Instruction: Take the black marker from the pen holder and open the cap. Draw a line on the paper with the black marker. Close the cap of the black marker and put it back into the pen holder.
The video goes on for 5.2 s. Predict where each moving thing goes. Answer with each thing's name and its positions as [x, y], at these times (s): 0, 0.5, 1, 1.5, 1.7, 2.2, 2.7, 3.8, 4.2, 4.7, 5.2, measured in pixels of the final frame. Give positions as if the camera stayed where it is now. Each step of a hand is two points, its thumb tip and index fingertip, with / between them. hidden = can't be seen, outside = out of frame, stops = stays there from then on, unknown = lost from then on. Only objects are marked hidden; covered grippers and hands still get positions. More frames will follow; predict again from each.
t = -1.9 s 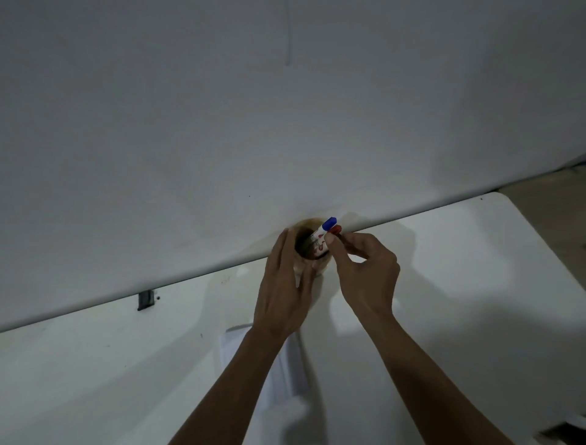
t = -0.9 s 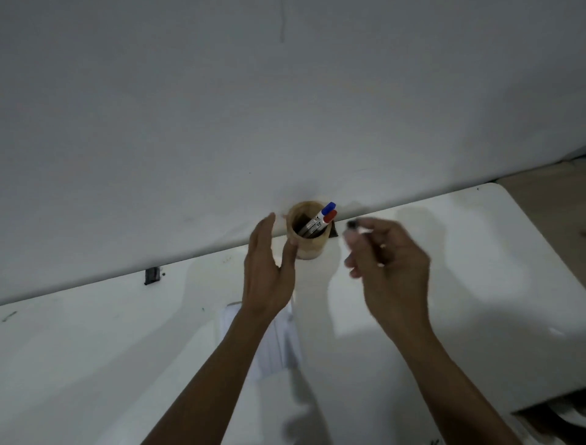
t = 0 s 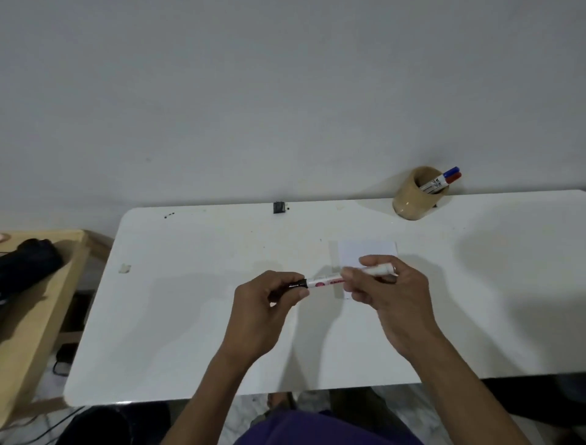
black marker: [346, 276] [386, 247] [395, 248] [388, 240] [375, 239] [378, 241] [372, 241] [387, 228] [387, 231] [380, 220] [345, 246]
black marker cap: [295, 284] [289, 267] [283, 236] [284, 238] [284, 238] [284, 238] [284, 238] [284, 238] [284, 237] [298, 234] [280, 256]
left hand: [302, 290]/[303, 281] [289, 268]/[290, 276] [286, 238]/[281, 242] [344, 269]/[335, 251] [347, 276]/[338, 255] [346, 284]/[336, 256] [346, 282]/[335, 255] [346, 282]/[335, 255] [292, 235]/[283, 221] [299, 236]/[303, 234] [278, 263]/[281, 252]
right hand: [346, 275]/[358, 265] [385, 239]/[376, 244] [391, 240]/[387, 247] [371, 240]/[376, 238] [358, 241]/[364, 238] [357, 245]/[361, 240] [350, 242]/[358, 242] [362, 229]/[372, 225] [366, 232]/[370, 227] [366, 218]/[368, 216] [330, 238]/[327, 244]

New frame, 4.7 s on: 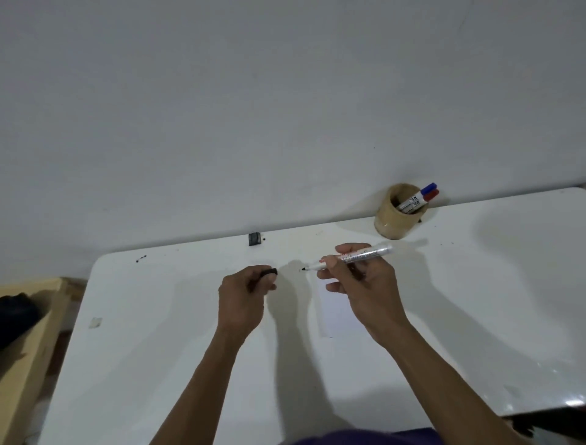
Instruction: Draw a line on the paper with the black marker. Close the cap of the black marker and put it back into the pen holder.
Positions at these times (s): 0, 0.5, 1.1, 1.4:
black marker: [348, 258] [298, 306] [298, 329] [303, 322]
black marker cap: [269, 273] [238, 312] [250, 337] [256, 327]
left hand: [269, 276]/[273, 274] [234, 323]/[236, 310] [245, 346]/[250, 337] [250, 329]/[261, 331]
right hand: [332, 257]/[336, 253] [280, 298]/[279, 302] [272, 328]/[270, 332] [307, 319]/[322, 313]

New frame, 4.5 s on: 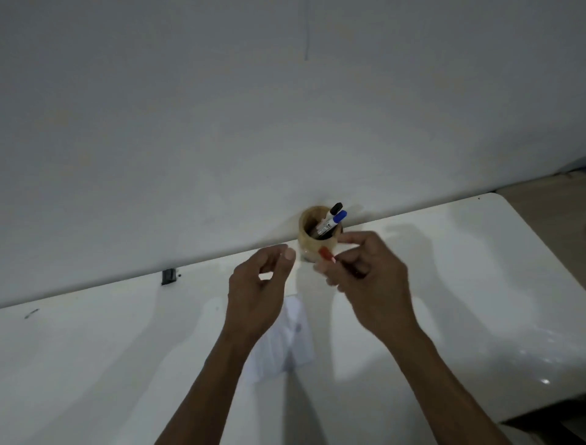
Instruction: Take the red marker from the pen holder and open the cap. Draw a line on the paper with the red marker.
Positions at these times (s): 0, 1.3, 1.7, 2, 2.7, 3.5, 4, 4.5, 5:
red marker: [337, 265] [236, 338] [257, 311] [262, 304] [271, 304] [272, 303] [273, 304] [273, 302] [267, 300]
red marker cap: [326, 253] [154, 374] [165, 353] [172, 339] [185, 315] stops
left hand: [290, 251]/[290, 246] [156, 376]/[159, 378] [183, 319]/[181, 325] [190, 316]/[181, 313] [246, 359]/[241, 331] [247, 357]/[235, 331] [247, 355]/[236, 331] [247, 356]/[236, 330] [226, 351]/[217, 333]
right hand: [318, 262]/[335, 243] [233, 327]/[227, 333] [247, 306]/[246, 314] [252, 300]/[252, 306] [246, 312]/[254, 308] [248, 309]/[256, 308] [249, 313]/[258, 312] [249, 309]/[257, 310] [243, 305]/[247, 299]

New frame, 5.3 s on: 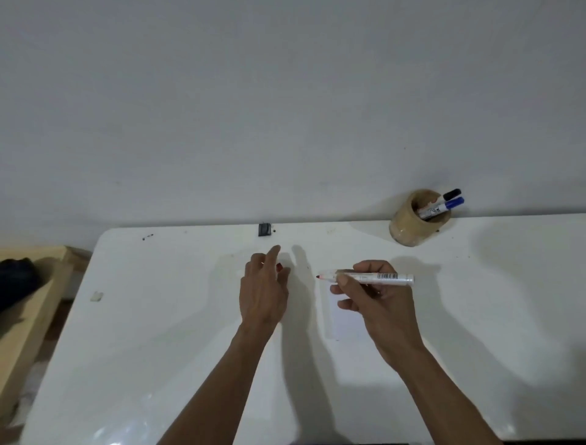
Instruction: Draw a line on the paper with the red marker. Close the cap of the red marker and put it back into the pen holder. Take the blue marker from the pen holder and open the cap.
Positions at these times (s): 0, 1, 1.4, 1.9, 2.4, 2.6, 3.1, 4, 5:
red marker: [365, 278] [301, 297] [317, 310] [382, 295] [463, 248] [479, 205] [433, 199] [432, 208] [432, 208]
red marker cap: [279, 267] [248, 312] [267, 327] [326, 293] [475, 218] [523, 177] [458, 179] [452, 197] [452, 197]
blue marker: [434, 211] [434, 211] [434, 211] [434, 211] [434, 211] [434, 211] [434, 211] [436, 217] [447, 299]
blue marker cap: [455, 203] [455, 203] [455, 203] [455, 203] [455, 203] [455, 203] [455, 203] [458, 211] [452, 259]
left hand: [283, 267]/[276, 248] [242, 321]/[245, 317] [259, 336]/[265, 333] [326, 300]/[330, 299] [435, 243]/[416, 217] [441, 234]/[410, 199] [449, 226]/[430, 196] [449, 223]/[435, 190] [420, 243]/[419, 248]
right hand: [344, 278]/[354, 272] [288, 297]/[290, 297] [301, 313]/[303, 313] [381, 303]/[393, 297] [466, 236]/[482, 195] [499, 194]/[535, 161] [454, 180]/[464, 170] [448, 208]/[456, 213] [413, 262]/[426, 246]

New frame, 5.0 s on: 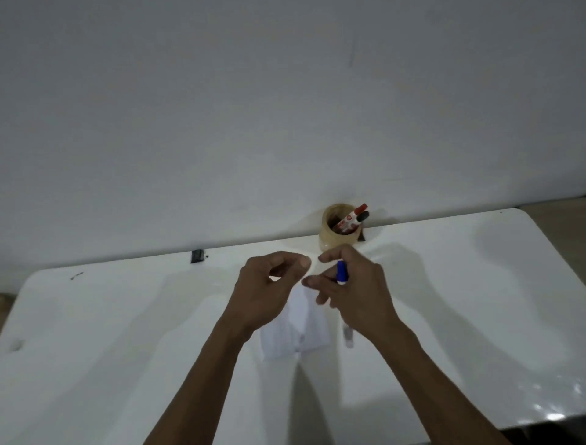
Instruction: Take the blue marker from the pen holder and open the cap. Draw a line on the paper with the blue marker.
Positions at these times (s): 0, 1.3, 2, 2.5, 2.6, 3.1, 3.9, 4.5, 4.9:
blue marker: [346, 310] [219, 323] [289, 283] [305, 289] [303, 289] [294, 291] [293, 292] [295, 279] [280, 276]
blue marker cap: [342, 272] [169, 341] [203, 291] stops
left hand: [305, 260]/[309, 264] [169, 342]/[172, 349] [204, 292]/[200, 295] [254, 326]/[248, 305] [263, 330]/[258, 309] [266, 330]/[254, 310] [265, 330]/[252, 309] [251, 317]/[242, 307] [205, 292]/[206, 287]
right hand: [306, 278]/[320, 260] [194, 326]/[196, 328] [273, 282]/[272, 286] [275, 293]/[278, 288] [273, 296]/[277, 289] [265, 294]/[274, 294] [266, 299]/[273, 298] [265, 285]/[275, 279] [255, 281]/[262, 273]

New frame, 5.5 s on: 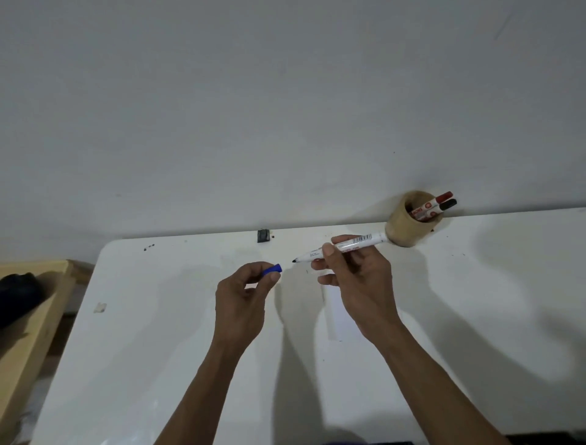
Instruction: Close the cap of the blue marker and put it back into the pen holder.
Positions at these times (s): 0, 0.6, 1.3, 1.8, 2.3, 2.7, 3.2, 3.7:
blue marker: [340, 249] [291, 285] [305, 302] [412, 282] [471, 179] [440, 192] [437, 200] [437, 203]
blue marker cap: [273, 270] [240, 299] [250, 297] [399, 246] [503, 160] [460, 180] [443, 194] [446, 193]
left hand: [273, 272]/[275, 272] [242, 301]/[243, 296] [254, 296]/[257, 300] [388, 255]/[378, 247] [440, 224]/[412, 191] [444, 220]/[437, 189] [441, 224]/[427, 188] [439, 222]/[428, 188]
right hand: [330, 244]/[330, 245] [279, 280]/[275, 284] [303, 306]/[316, 298] [396, 272]/[396, 234] [489, 164]/[508, 154] [451, 179]/[462, 178] [449, 183]/[450, 189] [458, 185]/[456, 185]

